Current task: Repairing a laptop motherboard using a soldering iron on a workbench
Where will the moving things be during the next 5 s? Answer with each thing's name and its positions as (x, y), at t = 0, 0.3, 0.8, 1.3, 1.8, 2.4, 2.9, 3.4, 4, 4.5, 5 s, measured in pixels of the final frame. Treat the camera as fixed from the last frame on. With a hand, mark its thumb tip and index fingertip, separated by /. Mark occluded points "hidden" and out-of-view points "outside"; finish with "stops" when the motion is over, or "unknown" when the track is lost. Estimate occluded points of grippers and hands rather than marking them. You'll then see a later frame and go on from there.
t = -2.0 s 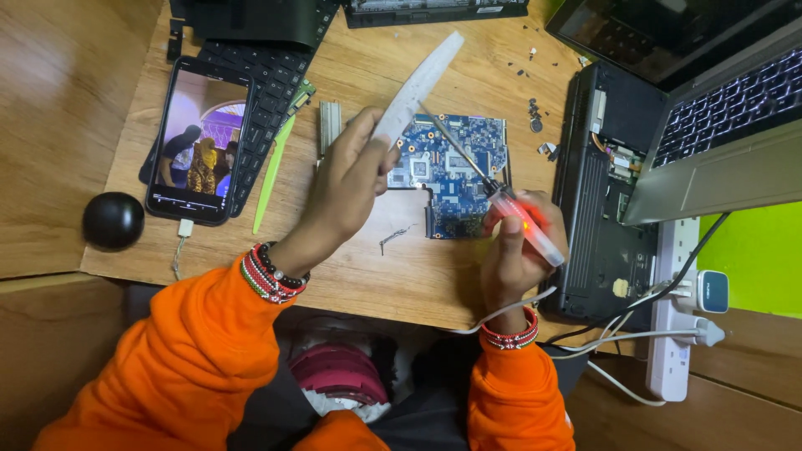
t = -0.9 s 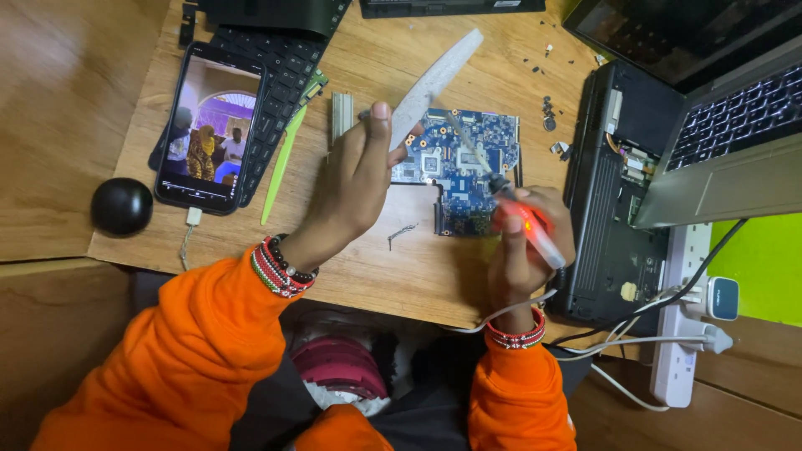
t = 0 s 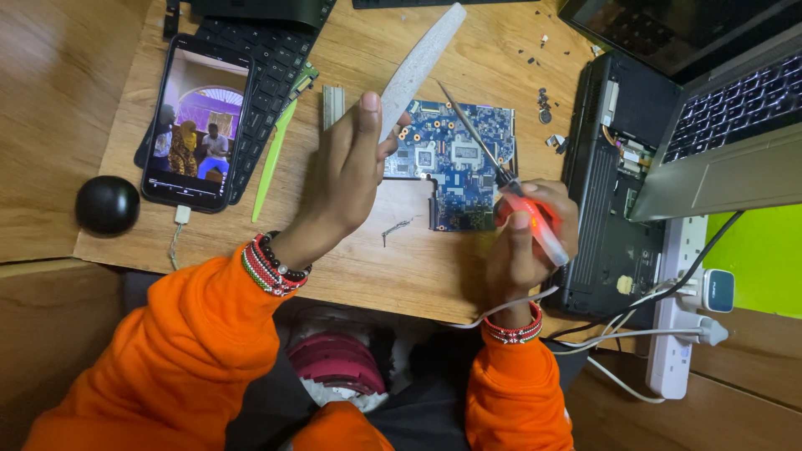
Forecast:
soldering iron with translucent handle: (511, 193) (491, 208) (482, 204) (495, 206) (510, 191) (495, 197) (534, 184) (581, 181) (559, 166) (530, 173) (547, 189)
grey curved nail file: (414, 73) (407, 70) (416, 74) (416, 72) (416, 72) (419, 74) (420, 76) (459, 240) (431, 244) stops
left hand: (362, 96)/(407, 131) (363, 94)/(409, 128) (371, 114)/(374, 129) (369, 113)/(372, 128) (367, 112)/(374, 128) (371, 113)/(374, 128) (373, 115)/(375, 131) (433, 232)/(430, 235) (425, 174)/(403, 134) (409, 183)/(401, 129) (427, 176)/(409, 115)
right hand: (527, 215)/(528, 195) (498, 225)/(501, 205) (494, 221)/(493, 203) (505, 220)/(504, 202) (524, 213)/(523, 194) (509, 212)/(505, 196) (537, 204)/(545, 190) (583, 208)/(604, 194) (558, 188)/(572, 175) (528, 190)/(545, 181) (548, 205)/(559, 200)

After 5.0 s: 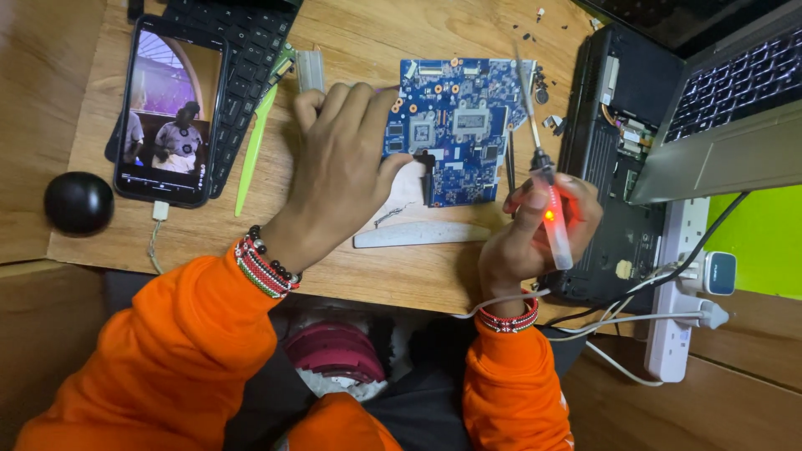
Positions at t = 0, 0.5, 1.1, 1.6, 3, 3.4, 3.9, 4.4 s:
soldering iron with translucent handle: (543, 172) (519, 197) (519, 198) (525, 199) (518, 197) (520, 193) (519, 194) (528, 192)
right hand: (544, 189)/(556, 183) (529, 211)/(536, 201) (529, 213)/(536, 202) (535, 213)/(542, 203) (530, 208)/(535, 198) (533, 206)/(539, 197) (531, 206)/(537, 196) (538, 208)/(549, 201)

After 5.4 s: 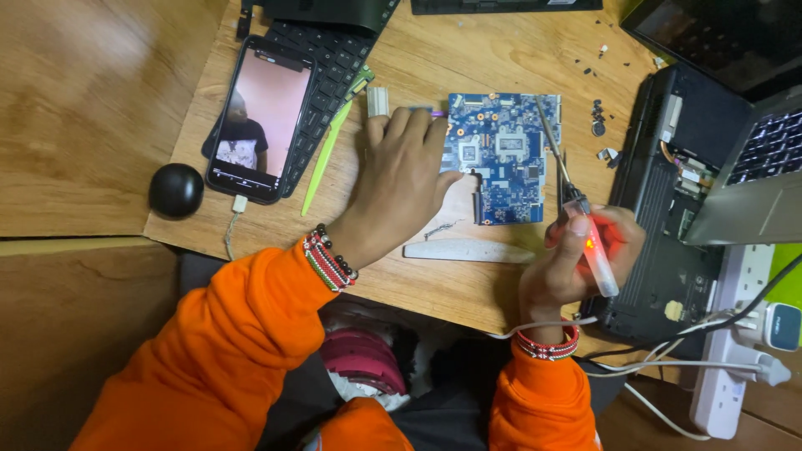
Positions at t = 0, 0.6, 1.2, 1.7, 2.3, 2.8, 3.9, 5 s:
soldering iron with translucent handle: (576, 205) (577, 211) (580, 216) (574, 212) (571, 208) (571, 208) (574, 203) (588, 189)
left hand: (451, 180)/(441, 125) (462, 186)/(449, 127) (356, 115)/(306, 45) (323, 125)/(266, 65) (319, 123)/(265, 68) (320, 122)/(264, 67) (407, 128)/(356, 59) (447, 185)/(441, 140)
right hand: (582, 219)/(591, 214) (581, 219)/(588, 216) (581, 224)/(583, 215) (575, 218)/(579, 214) (575, 216)/(580, 212) (578, 218)/(582, 212) (574, 209)/(581, 208) (595, 198)/(601, 193)

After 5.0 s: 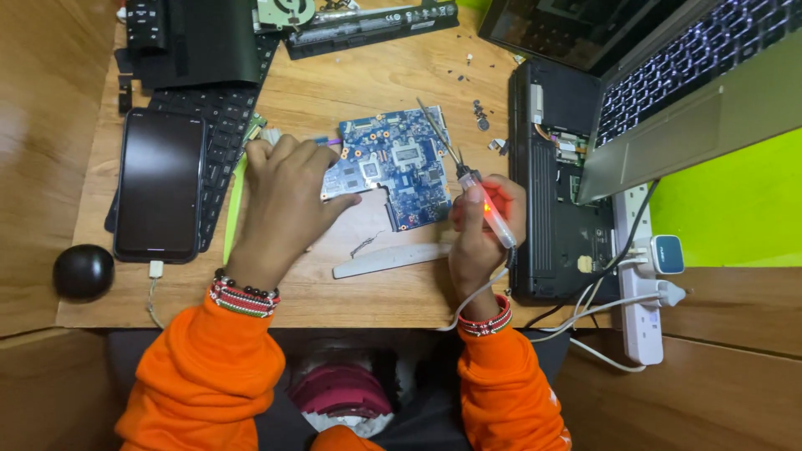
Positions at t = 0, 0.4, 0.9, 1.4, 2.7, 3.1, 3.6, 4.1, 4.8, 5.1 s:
soldering iron with translucent handle: (469, 180) (480, 205) (430, 210) (429, 221) (424, 218) (432, 228) stops
blue laptop motherboard: (377, 169) (365, 134) (352, 110) (364, 125) (359, 122) (367, 119) stops
left hand: (355, 205)/(336, 166) (355, 177)/(312, 151) (349, 151)/(300, 129) (358, 160)/(311, 133) (353, 157)/(308, 132) (362, 150)/(309, 128) (361, 149)/(313, 128) (361, 150)/(311, 131) (359, 146)/(312, 128) (362, 142)/(312, 132)
right hand: (474, 186)/(482, 181) (476, 226)/(495, 214) (423, 222)/(443, 218) (429, 228)/(446, 227) (423, 225)/(437, 224) (433, 235)/(451, 235) stops

